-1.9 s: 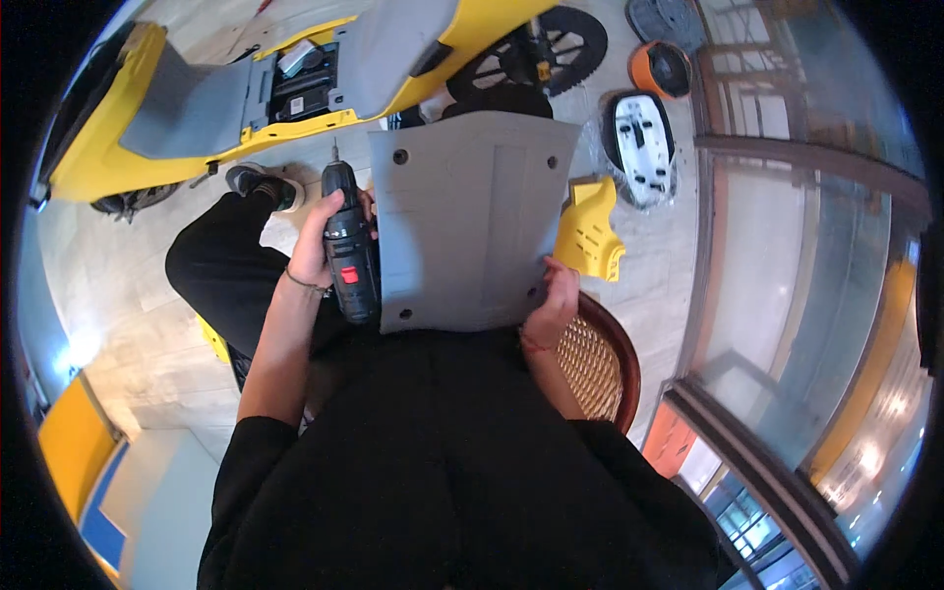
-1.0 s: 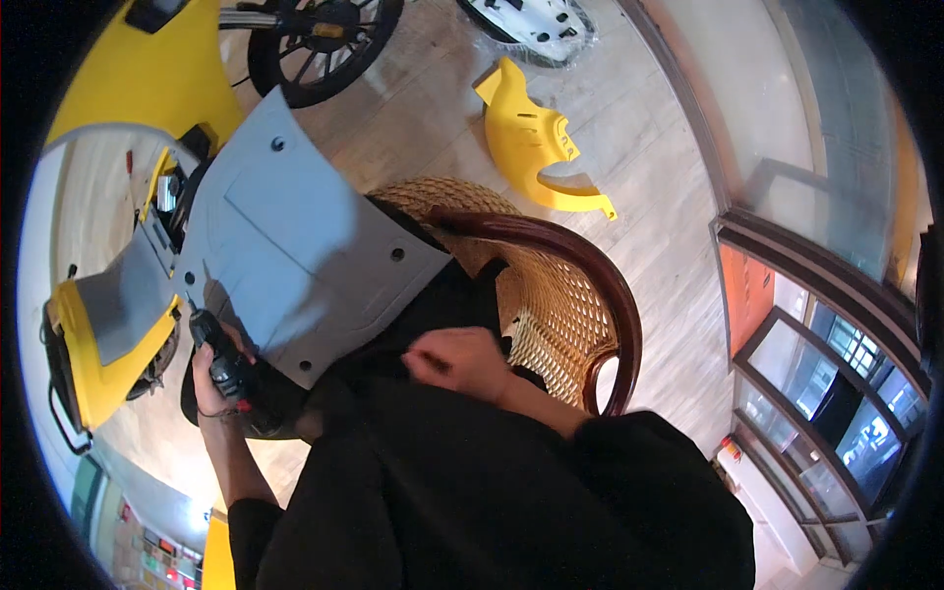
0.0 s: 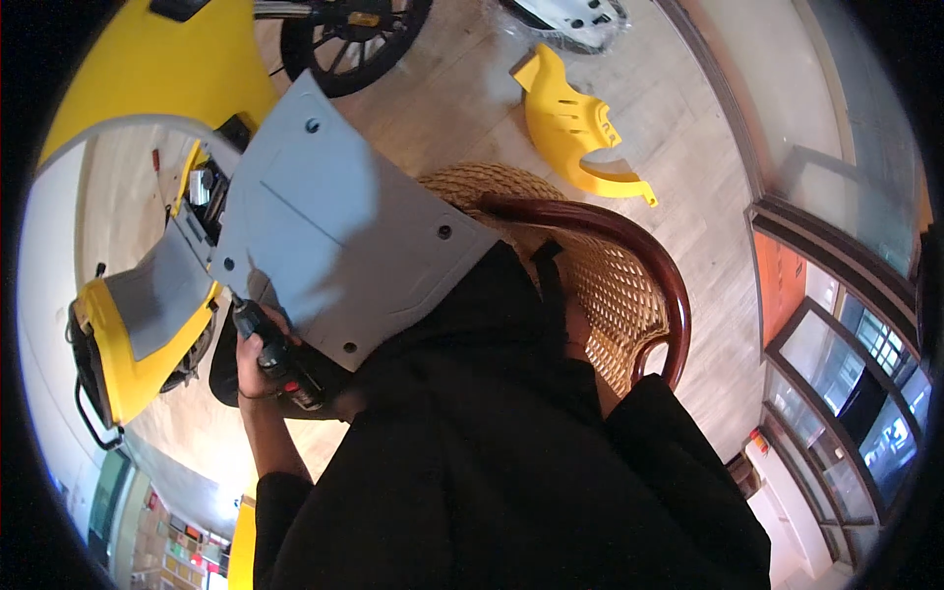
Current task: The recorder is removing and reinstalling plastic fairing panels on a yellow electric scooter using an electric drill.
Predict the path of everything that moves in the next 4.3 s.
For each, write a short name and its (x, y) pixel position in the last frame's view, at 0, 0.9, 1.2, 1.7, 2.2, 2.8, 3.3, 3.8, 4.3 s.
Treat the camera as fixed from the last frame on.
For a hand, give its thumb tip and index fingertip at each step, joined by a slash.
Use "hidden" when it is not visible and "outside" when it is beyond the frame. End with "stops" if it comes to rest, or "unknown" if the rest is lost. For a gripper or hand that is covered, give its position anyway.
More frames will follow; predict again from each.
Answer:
black cordless drill: (277, 354) (288, 353) (290, 354) (285, 366) (264, 402) (297, 399) (317, 415) (322, 426) (281, 429)
grey plastic footboard panel: (336, 229) (331, 230) (328, 235) (322, 238) (320, 273) (351, 247) (343, 231) (343, 245) (347, 290)
left hand: (253, 339)/(270, 318) (270, 333)/(293, 320) (274, 333)/(297, 321) (264, 348)/(289, 329) (251, 389)/(269, 368) (311, 396)/(320, 365) (319, 426)/(328, 359) (343, 450)/(338, 382) (275, 436)/(301, 387)
right hand: (559, 301)/(563, 299) (477, 184)/(474, 194) (463, 229)/(461, 222) (467, 232)/(465, 222) (445, 219)/(437, 223) (457, 199)/(445, 207) (456, 189)/(447, 203) (457, 214)/(447, 212) (485, 250)/(459, 258)

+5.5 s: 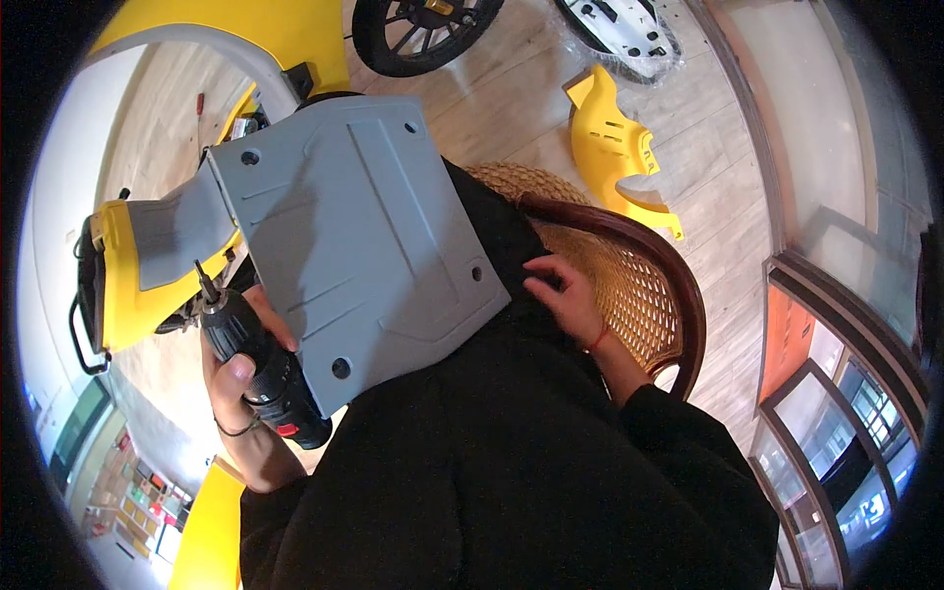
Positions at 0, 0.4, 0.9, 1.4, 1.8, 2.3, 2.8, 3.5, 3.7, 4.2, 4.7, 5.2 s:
black cordless drill: (263, 369) (271, 366) (530, 282) (480, 302) (269, 420) (177, 491) (221, 489) (235, 448) (220, 401) (259, 246) (273, 240) (274, 242)
grey plastic footboard panel: (357, 248) (366, 243) (493, 101) (501, 166) (277, 233) (228, 371) (249, 392) (245, 241) (220, 182) (233, 156) (248, 150) (255, 147)
left hand: (244, 361)/(279, 337) (259, 360)/(298, 335) (669, 352)/(628, 301) (676, 354)/(624, 329) (308, 477)/(318, 401) (171, 518)/(190, 473) (210, 510)/(228, 463) (219, 451)/(233, 407) (202, 407)/(225, 363) (238, 227)/(262, 214) (246, 218)/(276, 204) (239, 215)/(268, 202)
right hand: (532, 275)/(531, 260) (501, 232)/(494, 252) (490, 243)/(482, 237) (481, 248)/(465, 254) (448, 257)/(430, 264) (394, 211)/(348, 239) (351, 255)/(363, 285) (263, 176)/(273, 174) (232, 134)/(247, 131) (242, 117)/(255, 119) (260, 112)/(273, 111) (269, 113)/(287, 111)

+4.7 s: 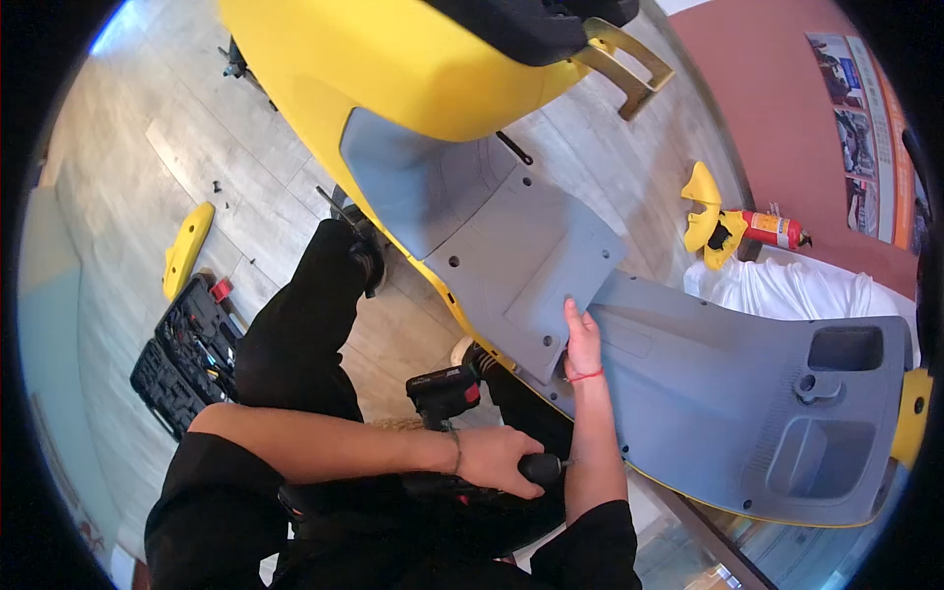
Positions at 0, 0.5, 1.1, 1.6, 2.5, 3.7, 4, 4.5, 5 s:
black cordless drill: (475, 450) (471, 448) (468, 454) (473, 457) (490, 423) (467, 440) (463, 444) (451, 452) (456, 455)
handful of small black screws: hidden hidden hidden hidden hidden hidden hidden (521, 347) (539, 365)
left hand: (539, 496)/(525, 472) (543, 490)/(529, 466) (541, 495)/(526, 470) (535, 495)/(517, 471) (537, 472)/(515, 452) (516, 470)/(509, 444) (519, 473)/(519, 443) (519, 494)/(506, 470) (508, 492)/(496, 471)
right hand: (571, 303)/(559, 297) (562, 303)/(554, 315) (545, 301)/(559, 332) (553, 269)/(557, 293) (607, 221)/(595, 239) (511, 341)/(499, 359) (545, 336)/(530, 354) (525, 328)/(522, 326) (496, 304)/(491, 301)

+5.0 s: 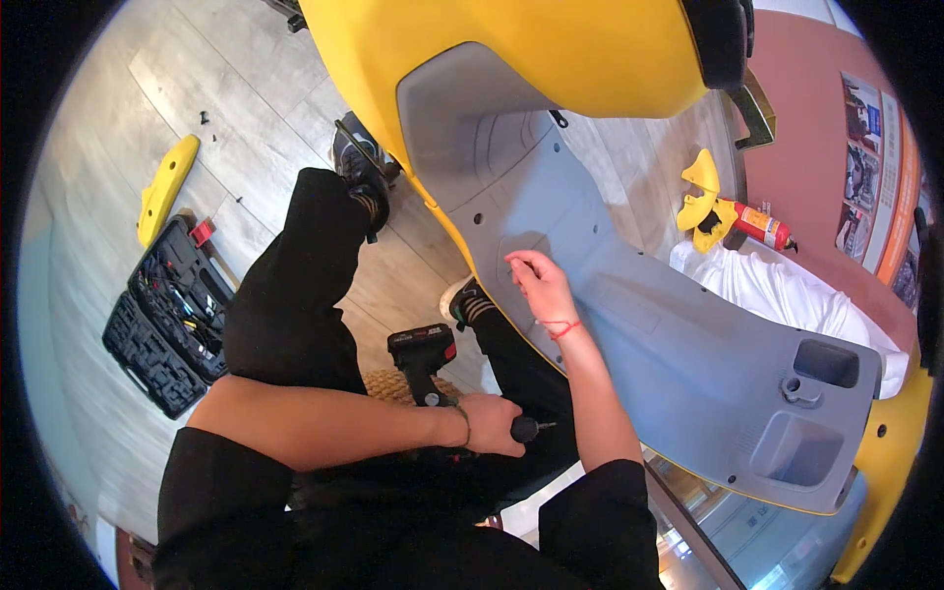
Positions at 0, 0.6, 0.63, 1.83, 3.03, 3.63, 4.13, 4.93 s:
black cordless drill: (465, 416) (508, 398) (508, 400) (511, 423) (545, 395) (605, 420) (581, 419) (580, 420)
handful of small black screws: (558, 332) (595, 368) (596, 372) hidden hidden hidden hidden (515, 311)
left hand: (518, 454)/(503, 432) (548, 323)/(552, 372) (549, 331)/(553, 375) (562, 362)/(577, 377) (588, 330)/(590, 362) (590, 327)/(594, 331) (562, 308)/(567, 315) (539, 296)/(553, 298)
right hand: (516, 264)/(508, 260) (607, 366)/(598, 340) (606, 373)/(600, 352) (568, 407)/(580, 374) (527, 420)/(558, 386) (556, 454)/(571, 415) (549, 444)/(548, 431) (544, 449)/(549, 430)

